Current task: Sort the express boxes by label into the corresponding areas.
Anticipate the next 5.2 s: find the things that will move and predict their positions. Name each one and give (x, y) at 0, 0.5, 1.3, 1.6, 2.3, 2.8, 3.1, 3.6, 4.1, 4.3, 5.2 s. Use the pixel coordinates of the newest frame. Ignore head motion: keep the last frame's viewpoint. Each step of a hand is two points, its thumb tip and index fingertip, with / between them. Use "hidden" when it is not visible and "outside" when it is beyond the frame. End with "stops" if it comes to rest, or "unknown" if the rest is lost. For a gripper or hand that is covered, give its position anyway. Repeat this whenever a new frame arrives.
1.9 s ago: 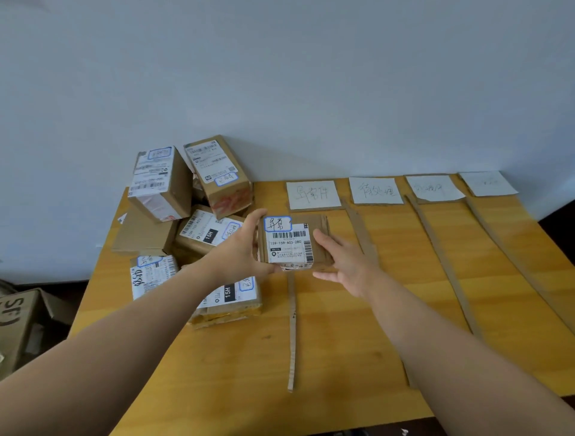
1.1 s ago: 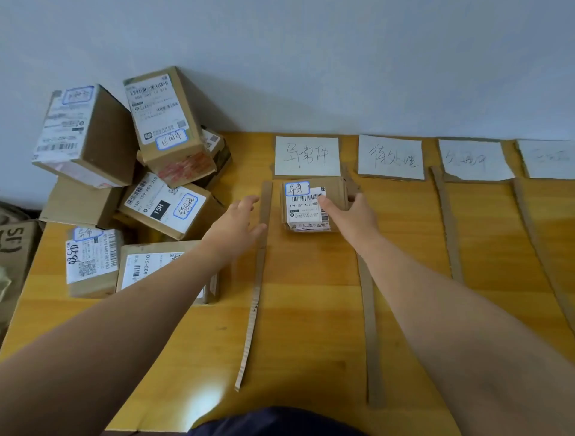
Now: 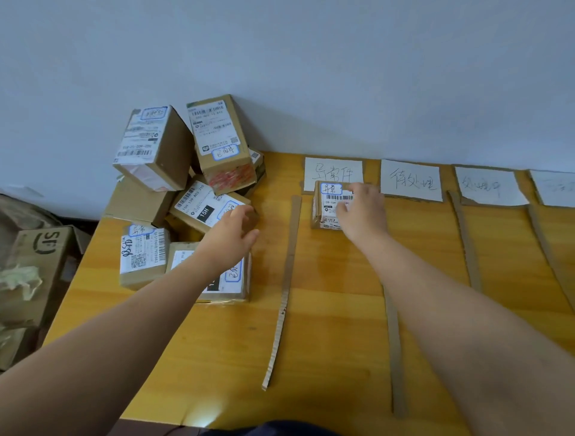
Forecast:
long cardboard box with red-printed tape: (221, 143) (221, 143) (227, 149) (237, 120) (217, 93) (291, 139) (409, 207) (567, 261) outside outside outside
left hand: (258, 227)/(251, 203) (194, 216)/(192, 197) (189, 167)/(185, 160) (189, 154)/(194, 147) (158, 152)/(168, 133) (242, 185)/(246, 170) (398, 248)/(387, 245) outside/(565, 302) outside outside outside/(553, 236)
right hand: (342, 201)/(350, 185) (243, 203)/(259, 197) (238, 167)/(241, 173) (230, 183)/(241, 173) (231, 163)/(225, 156) (298, 183)/(300, 180) (459, 248)/(438, 245) outside outside outside outside

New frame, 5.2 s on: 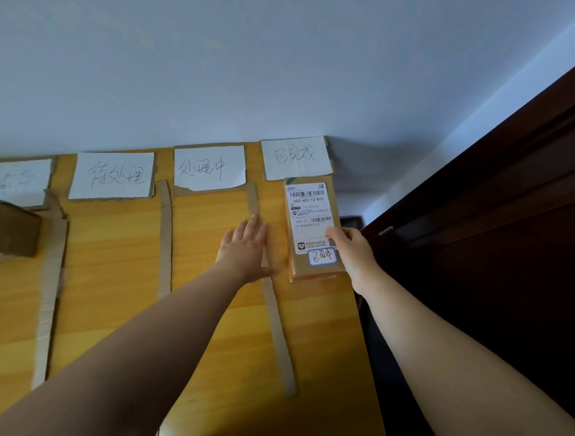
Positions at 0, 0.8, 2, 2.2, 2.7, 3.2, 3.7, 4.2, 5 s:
long cardboard box with red-printed tape: (314, 227) (311, 219) (312, 212) stops
left hand: (278, 270)/(264, 217) (241, 242)/(234, 206) outside outside outside outside outside outside outside
right hand: (326, 231)/(329, 231) (330, 213)/(343, 204) outside outside outside outside outside outside outside

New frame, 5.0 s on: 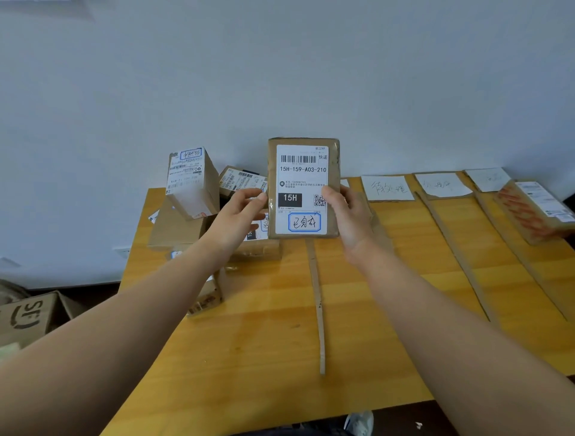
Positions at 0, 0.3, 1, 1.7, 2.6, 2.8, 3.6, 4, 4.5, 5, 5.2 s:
taped 15H cardboard box labeled 已完成: (304, 188) (338, 190) (492, 219) (513, 230) (565, 273) (570, 268) (551, 262) stops
left hand: (263, 192)/(265, 191) (315, 192)/(306, 187) (495, 225)/(467, 221) (512, 228)/(500, 229) (565, 253)/(556, 255) (574, 252)/(563, 253) (572, 243)/(560, 243) (546, 218)/(536, 218) (413, 224)/(401, 219) (321, 230)/(314, 226) (300, 239)/(291, 235)
right hand: (321, 189)/(325, 187) (358, 194)/(353, 192) (542, 217)/(512, 216) (557, 221)/(543, 223) outside outside outside outside (462, 211)/(450, 208) (381, 209)/(371, 205) (360, 217)/(351, 215)

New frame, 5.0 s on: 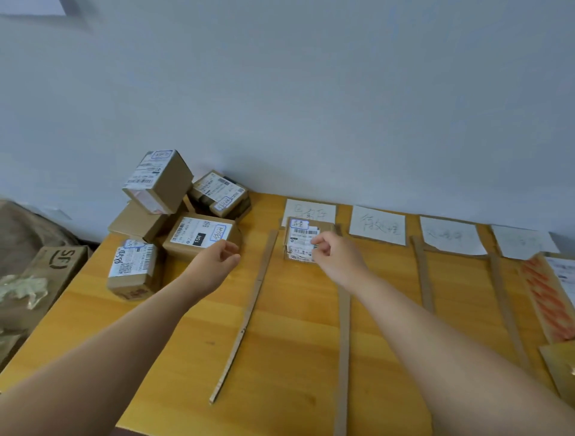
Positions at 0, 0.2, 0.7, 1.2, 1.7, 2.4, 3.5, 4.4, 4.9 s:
15H cardboard box labeled 待处理: (202, 236) (202, 236) (202, 236) (207, 243) (213, 243) (197, 177) (223, 195) (389, 282) (396, 272)
left hand: (239, 254)/(239, 248) (222, 258)/(221, 251) (174, 247)/(178, 231) (171, 251)/(178, 237) (170, 234)/(168, 223) (169, 195)/(171, 170) (202, 194)/(212, 188) (355, 278)/(347, 272) (346, 303)/(344, 271)
right hand: (315, 248)/(310, 241) (294, 251)/(289, 246) (212, 265)/(235, 228) (203, 266)/(228, 218) (188, 266)/(242, 230) (169, 232)/(208, 194) (239, 212)/(252, 207) (408, 281)/(406, 285) (411, 276)/(411, 278)

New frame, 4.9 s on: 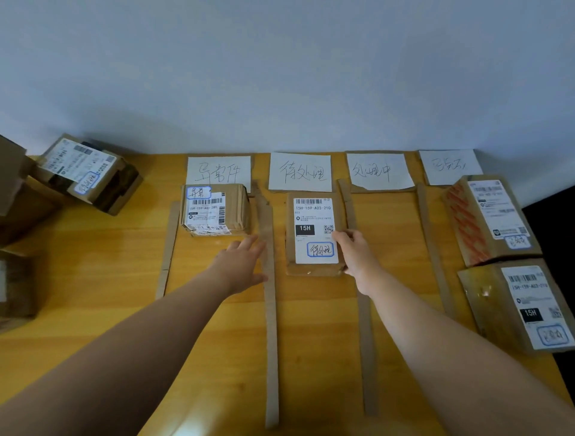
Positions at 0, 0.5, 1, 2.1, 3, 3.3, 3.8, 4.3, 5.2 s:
15H cardboard box labeled 待处理: (315, 233) (313, 222) stops
cardboard box with full white label marked 处理中: (11, 171) (11, 171) (11, 171) (11, 171) outside outside outside outside (96, 245)
left hand: (267, 275)/(264, 238) (268, 273)/(272, 238) (253, 259)/(254, 235) outside outside outside outside outside outside/(46, 198)
right hand: (333, 233)/(335, 233) (331, 219)/(334, 214) (336, 217)/(345, 208) (65, 252)/(80, 228) outside outside outside outside (47, 294)/(104, 261)

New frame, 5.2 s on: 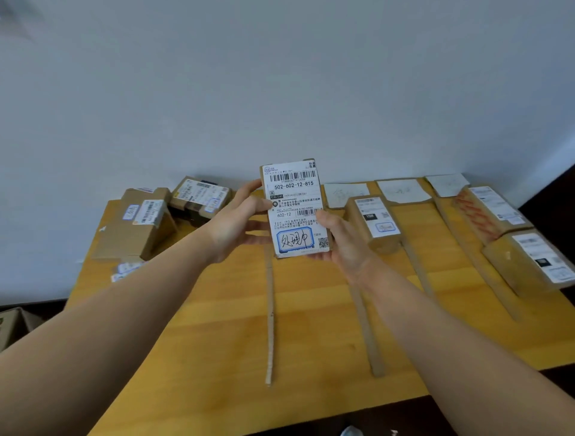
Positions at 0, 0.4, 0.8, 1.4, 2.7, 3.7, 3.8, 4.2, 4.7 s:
cardboard box with full white label marked 处理中: (296, 209) (390, 225) (404, 228) (450, 214) (441, 206) (435, 213) stops
left hand: (271, 204)/(271, 183) (369, 222)/(355, 205) (394, 222)/(362, 205) (423, 213)/(406, 203) (408, 211)/(396, 203) (282, 235)/(275, 220) (262, 241)/(256, 226) (211, 254)/(209, 244) (166, 254)/(160, 243)
right hand: (311, 214)/(298, 219) (405, 225)/(389, 233) (412, 233)/(411, 221) (447, 228)/(460, 211) (431, 214)/(451, 203) (341, 233)/(347, 206) (320, 239)/(324, 213) (279, 244)/(275, 239) (240, 240)/(236, 240)

